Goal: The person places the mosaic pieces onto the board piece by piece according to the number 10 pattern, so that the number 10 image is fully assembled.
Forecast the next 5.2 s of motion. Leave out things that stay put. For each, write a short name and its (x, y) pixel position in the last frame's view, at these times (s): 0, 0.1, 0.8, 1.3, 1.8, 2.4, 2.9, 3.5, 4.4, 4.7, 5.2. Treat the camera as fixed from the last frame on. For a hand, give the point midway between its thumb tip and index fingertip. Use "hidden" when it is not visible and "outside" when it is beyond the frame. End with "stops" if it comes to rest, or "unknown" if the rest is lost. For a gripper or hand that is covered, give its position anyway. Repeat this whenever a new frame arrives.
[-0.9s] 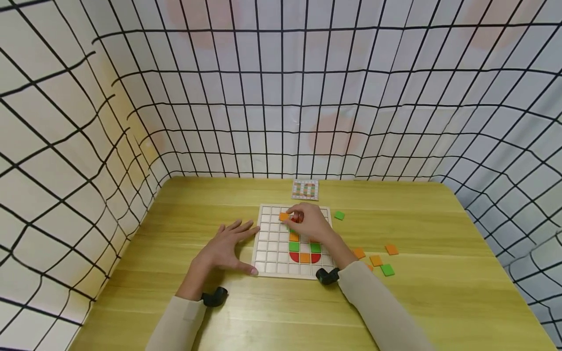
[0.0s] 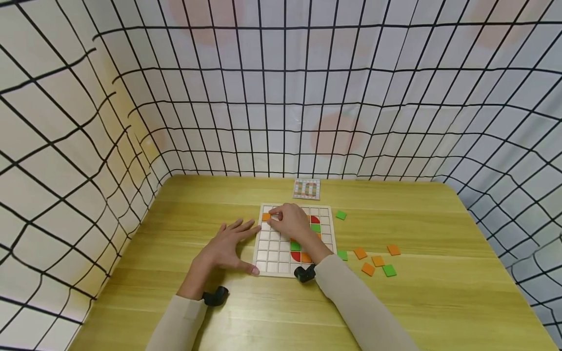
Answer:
green square tile: (342, 214) (342, 214) (342, 214) (342, 214) (342, 216) (343, 217) (336, 211) (298, 208) (276, 216) stops
right hand: (272, 216) (273, 216) (308, 211) (339, 214) (348, 217) (349, 219) (341, 213) (303, 209) (282, 217) stops

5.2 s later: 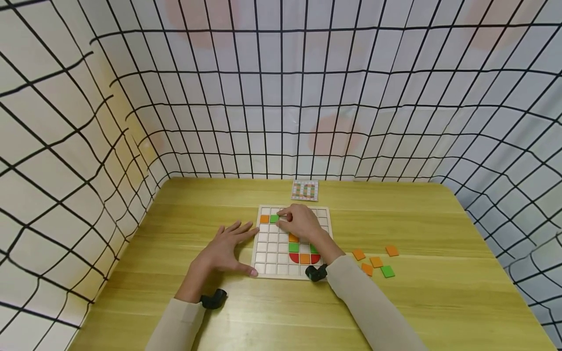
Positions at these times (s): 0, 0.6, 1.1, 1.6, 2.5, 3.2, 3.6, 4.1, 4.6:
orange square tile: (392, 251) (392, 251) hidden hidden (391, 249) (373, 235) (350, 225) (313, 222) (285, 224)
right hand: (280, 218) (301, 217) (352, 226) (388, 241) (394, 248) (376, 237) (353, 228) (318, 224) (289, 226)

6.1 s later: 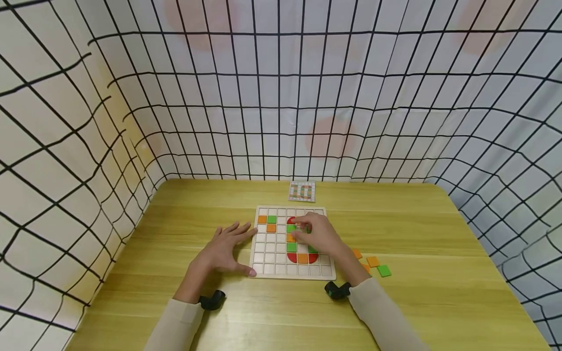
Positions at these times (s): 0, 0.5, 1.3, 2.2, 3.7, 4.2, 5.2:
green square tile: (338, 256) (338, 256) (342, 254) (338, 248) (273, 235) stops
right hand: (295, 227) (331, 235) (346, 253) (341, 251) (276, 236) (275, 237) (317, 237)

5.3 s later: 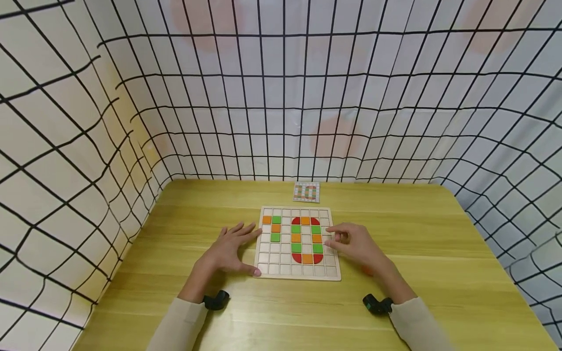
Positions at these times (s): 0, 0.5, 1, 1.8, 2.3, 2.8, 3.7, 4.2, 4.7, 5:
orange square tile: (378, 263) (378, 263) (378, 263) (380, 255) (380, 255) (369, 243) (310, 237) (284, 239) (275, 244) (275, 245)
right hand: (329, 238) (360, 244) (375, 252) (379, 256) (379, 256) (369, 246) (311, 240) (285, 242) (276, 246) (276, 247)

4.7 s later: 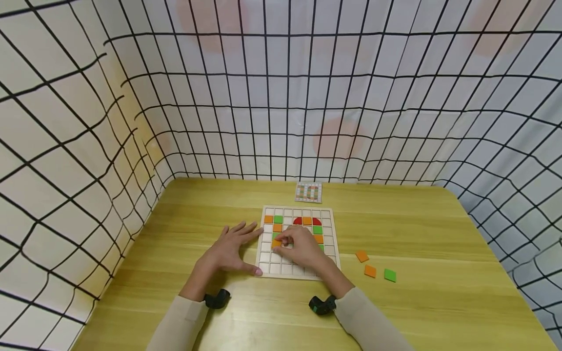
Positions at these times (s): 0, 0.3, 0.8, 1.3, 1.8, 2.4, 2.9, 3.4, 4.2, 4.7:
green square tile: (390, 275) (390, 275) (390, 275) (390, 275) (390, 275) (391, 274) (391, 273) (391, 268) (390, 263) (369, 251)
right hand: (278, 246) (278, 246) (277, 246) (281, 245) (320, 243) (366, 252) (389, 266) (392, 267) (391, 265) (371, 253)

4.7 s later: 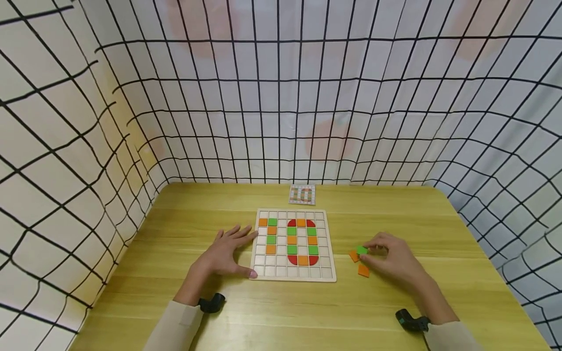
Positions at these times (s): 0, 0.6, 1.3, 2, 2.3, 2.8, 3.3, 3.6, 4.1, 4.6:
green square tile: (362, 251) (323, 244) (279, 252) (271, 257) stops
right hand: (364, 253) (325, 246) (283, 254) (275, 258) (275, 258) (303, 251) (352, 248) (359, 252) stops

